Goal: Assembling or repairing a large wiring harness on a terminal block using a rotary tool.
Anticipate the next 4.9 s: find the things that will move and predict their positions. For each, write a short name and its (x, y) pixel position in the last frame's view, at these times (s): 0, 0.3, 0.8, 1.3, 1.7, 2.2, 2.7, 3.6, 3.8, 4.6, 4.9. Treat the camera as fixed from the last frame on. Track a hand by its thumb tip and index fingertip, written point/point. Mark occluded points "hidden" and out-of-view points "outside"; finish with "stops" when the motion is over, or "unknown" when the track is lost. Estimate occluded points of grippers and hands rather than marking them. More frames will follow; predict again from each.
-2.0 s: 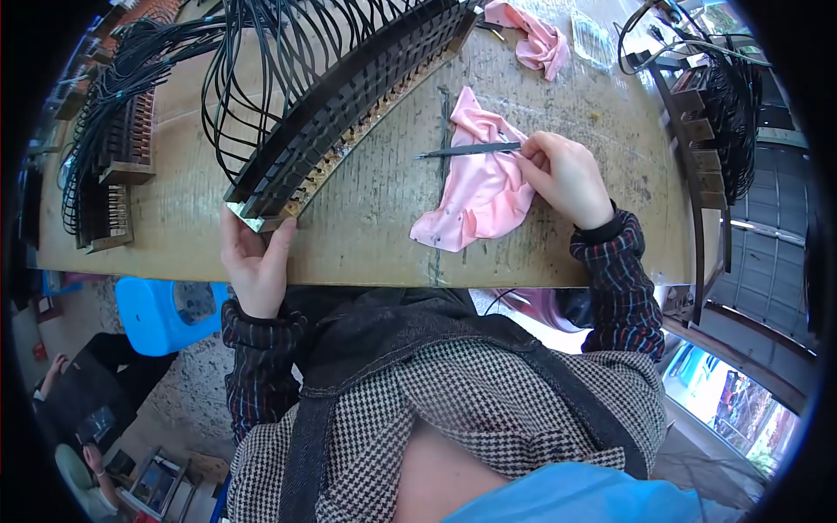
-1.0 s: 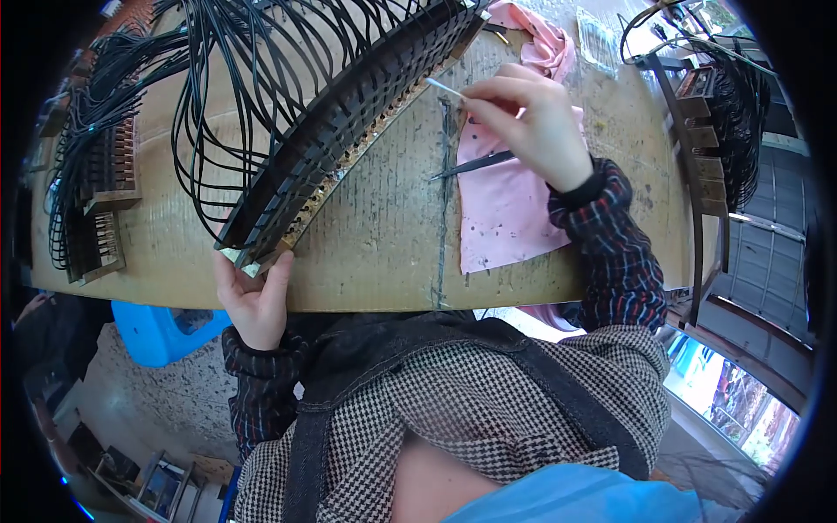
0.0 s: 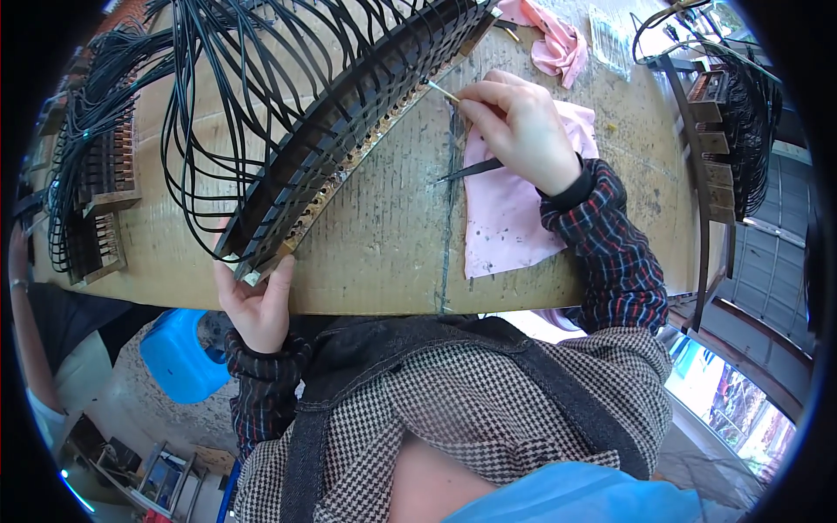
long slotted fixture with black strands: (343, 128) (343, 129) (350, 126) (377, 105) (375, 106) (375, 102) (379, 104) (327, 143) (337, 127) (742, 224) (775, 236)
cotton swab: (446, 93) (446, 94) (442, 103) (407, 159) (389, 181) (368, 191) (378, 185) (453, 89) (462, 84) hidden hidden
left hand: (286, 265)/(232, 224) (287, 265)/(233, 224) (288, 264)/(237, 223) (333, 228)/(276, 172) (339, 224)/(279, 168) (336, 220)/(278, 165) (332, 226)/(280, 174) (272, 278)/(229, 229) (273, 273)/(235, 213) (613, 409)/(653, 323) (699, 329)/(747, 274)
right hand: (472, 103)/(468, 94) (474, 106)/(471, 96) (471, 117)/(469, 112) (441, 167)/(436, 159) (421, 185)/(414, 174) (395, 197)/(391, 188) (411, 190)/(401, 180) (477, 106)/(474, 99) (489, 95)/(486, 88) (688, 296)/(690, 227) (766, 259)/(770, 235)

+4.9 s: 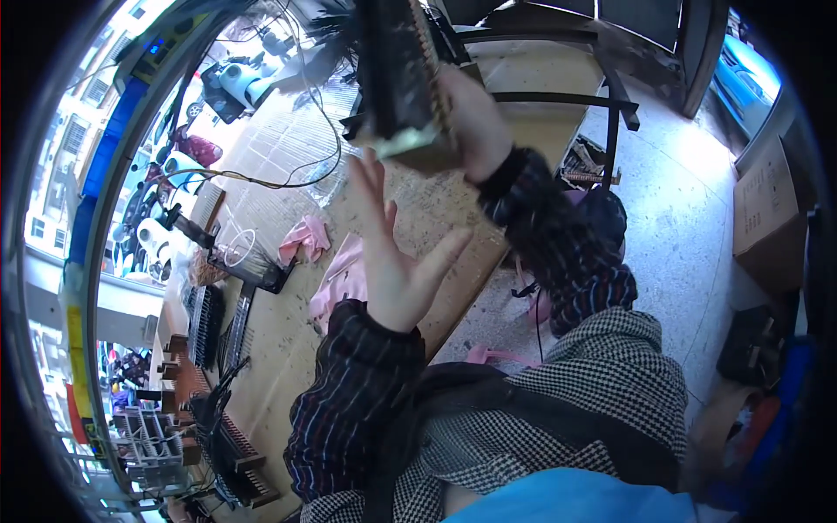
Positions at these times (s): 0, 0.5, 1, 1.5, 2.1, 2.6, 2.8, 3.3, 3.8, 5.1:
long slotted fixture with black strands: (399, 72) (490, 36) hidden hidden hidden hidden hidden hidden hidden hidden
long slotted fixture with black strands: (229, 471) (229, 471) (229, 471) (229, 471) (232, 474) (244, 490) (253, 511) (258, 446) (269, 425) (294, 411)
left hand: (454, 236)/(383, 171) (483, 276)/(462, 226) (507, 270)/(485, 218) (472, 260)/(459, 227) (259, 476)/(248, 502) (270, 507)/(265, 509) outside (262, 458)/(258, 448) (234, 434)/(224, 422) (359, 459)/(331, 454)
right hand: (431, 78)/(408, 74) (494, 42)/(481, 45) (524, 56)/(517, 60) (538, 31)/(536, 39) (342, 212)/(321, 203) (289, 367)/(274, 373) (276, 392)/(262, 393) (294, 392)/(263, 375) (363, 431)/(343, 405) (192, 230)/(187, 218)

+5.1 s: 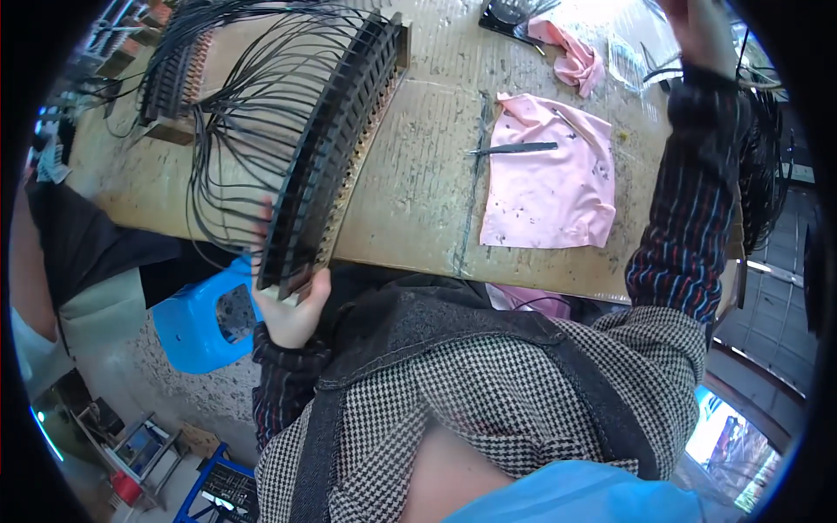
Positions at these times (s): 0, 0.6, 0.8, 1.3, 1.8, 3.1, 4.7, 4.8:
long slotted fixture with black strands: (333, 150) (380, 166) (385, 159) (400, 137) (399, 135) hidden (397, 135) (400, 133)
left hand: (326, 277)/(288, 231) (314, 291)/(270, 235) unknown

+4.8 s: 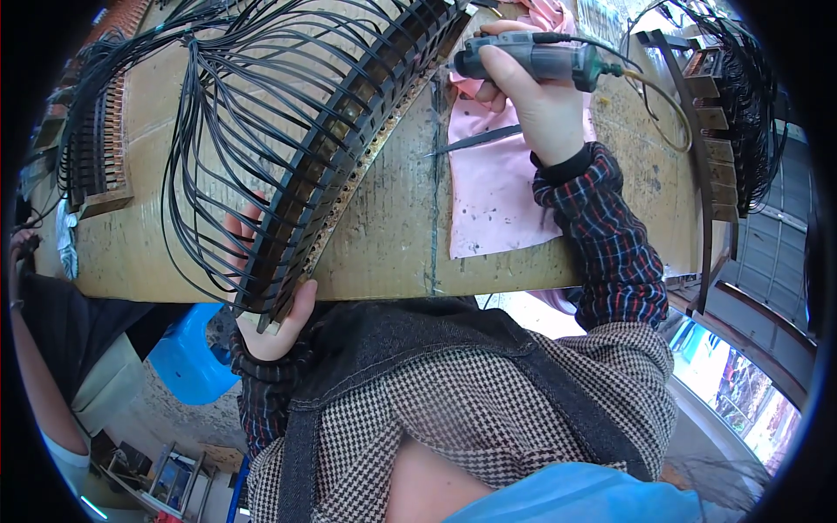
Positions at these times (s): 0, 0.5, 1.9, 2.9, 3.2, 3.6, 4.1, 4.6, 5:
long slotted fixture with black strands: (339, 148) (350, 140) (345, 154) (345, 154) (345, 154) (350, 150) (353, 129) (356, 126) (358, 123)
gray-green rotary tool: (530, 60) (537, 62) (522, 66) (517, 70) (510, 73) (509, 79) (512, 76) (511, 76) (504, 82)
right hand: (491, 54)/(482, 30) (503, 51)/(497, 28) (485, 62)/(478, 37) (473, 68)/(467, 39) (472, 71)/(463, 47) (469, 78)/(458, 52) (472, 79)/(462, 49) (470, 79)/(460, 49) (461, 84)/(450, 54)

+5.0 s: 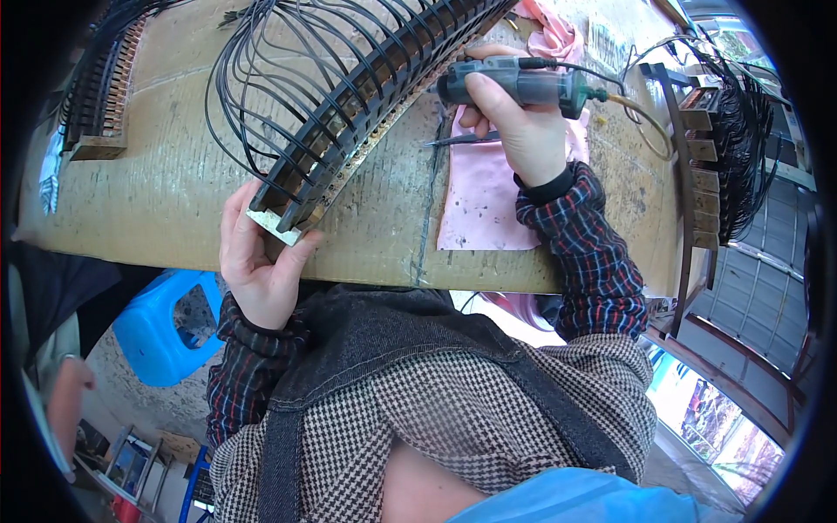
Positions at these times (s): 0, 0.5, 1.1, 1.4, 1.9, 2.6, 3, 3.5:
long slotted fixture with black strands: (369, 102) (369, 102) (384, 92) (394, 72) (394, 80) (384, 86) stops
gray-green rotary tool: (515, 85) (516, 86) (510, 85) (508, 90) (517, 85) (514, 95) (515, 96) (502, 99)
left hand: (316, 239)/(274, 185) (317, 237)/(273, 182) (314, 234)/(277, 189) (320, 214)/(285, 158) (319, 209)/(287, 157) (322, 215)/(285, 157) stops
right hand: (475, 80)/(468, 52) (476, 82)/(471, 54) (467, 88)/(468, 59) (465, 89)/(472, 65) (477, 82)/(482, 58) (473, 88)/(468, 61) (472, 90)/(463, 61) (464, 96)/(456, 66)

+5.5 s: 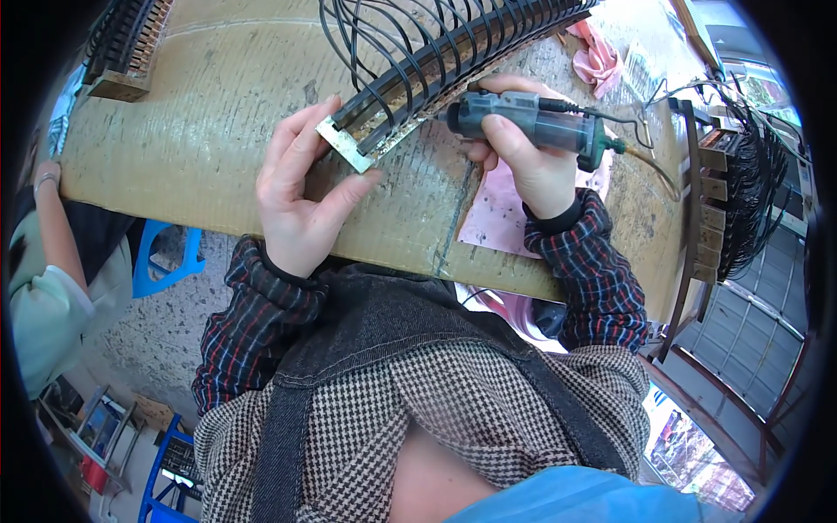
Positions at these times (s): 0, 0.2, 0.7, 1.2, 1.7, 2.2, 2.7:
long slotted fixture with black strands: (442, 68) (441, 67) (441, 65) (444, 67) (442, 63) (430, 54) (398, 68)
gray-green rotary tool: (527, 126) (533, 127) (522, 133) (513, 140) (502, 142) hidden hidden
left hand: (366, 174)/(339, 108) (374, 178)/(341, 107) (376, 176)/(342, 104) (377, 177)/(344, 105) (376, 174)/(342, 101) (343, 172)/(320, 115) (299, 188)/(265, 120)
right hand: (485, 122)/(483, 83) (490, 124)/(486, 85) (481, 131)/(475, 90) (464, 152)/(461, 108) (458, 155)/(453, 105) unknown

